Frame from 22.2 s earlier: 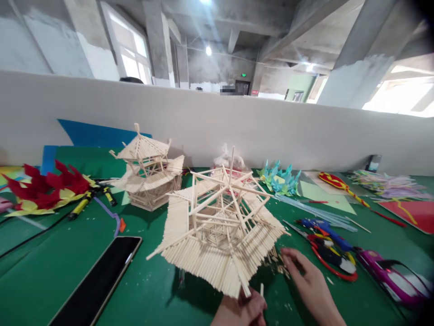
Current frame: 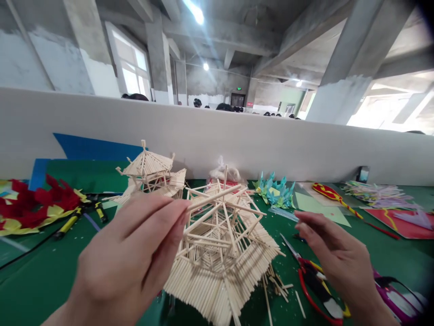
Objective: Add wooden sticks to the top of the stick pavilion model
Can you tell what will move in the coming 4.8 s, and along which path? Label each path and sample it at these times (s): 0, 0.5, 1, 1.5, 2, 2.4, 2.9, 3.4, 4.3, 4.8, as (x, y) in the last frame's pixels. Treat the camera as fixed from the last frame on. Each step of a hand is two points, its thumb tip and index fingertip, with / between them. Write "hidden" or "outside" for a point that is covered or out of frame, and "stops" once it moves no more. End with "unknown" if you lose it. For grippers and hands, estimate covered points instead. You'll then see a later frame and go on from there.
long wooden stick: (200, 203) (202, 190) (188, 239) (198, 244) (196, 228) (205, 205) (218, 193) (219, 203) stops
left hand: (181, 225)/(184, 207) (201, 201)/(199, 211) (219, 198)/(220, 219) (222, 201)/(227, 218) (213, 173)/(221, 183) (208, 149)/(214, 156) (218, 161)/(220, 174) (228, 178)/(226, 190) (230, 175)/(228, 184) (229, 176)/(226, 184)
right hand: (302, 228)/(296, 217) (235, 173)/(229, 166) (224, 187)/(219, 188) (235, 188)/(223, 183) (249, 176)/(240, 174) (246, 177)/(239, 175) (247, 181)/(240, 177) (236, 174)/(228, 170) (230, 172)/(222, 167) (230, 171)/(223, 168)

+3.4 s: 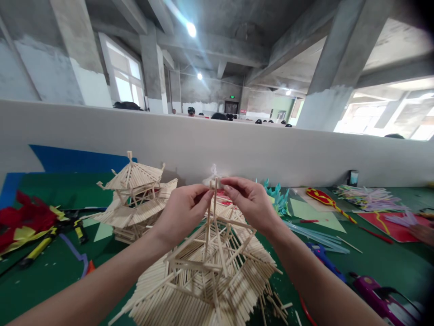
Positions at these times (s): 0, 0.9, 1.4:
left hand: (218, 194)/(216, 207) (220, 190)/(219, 198) (220, 191)/(217, 199)

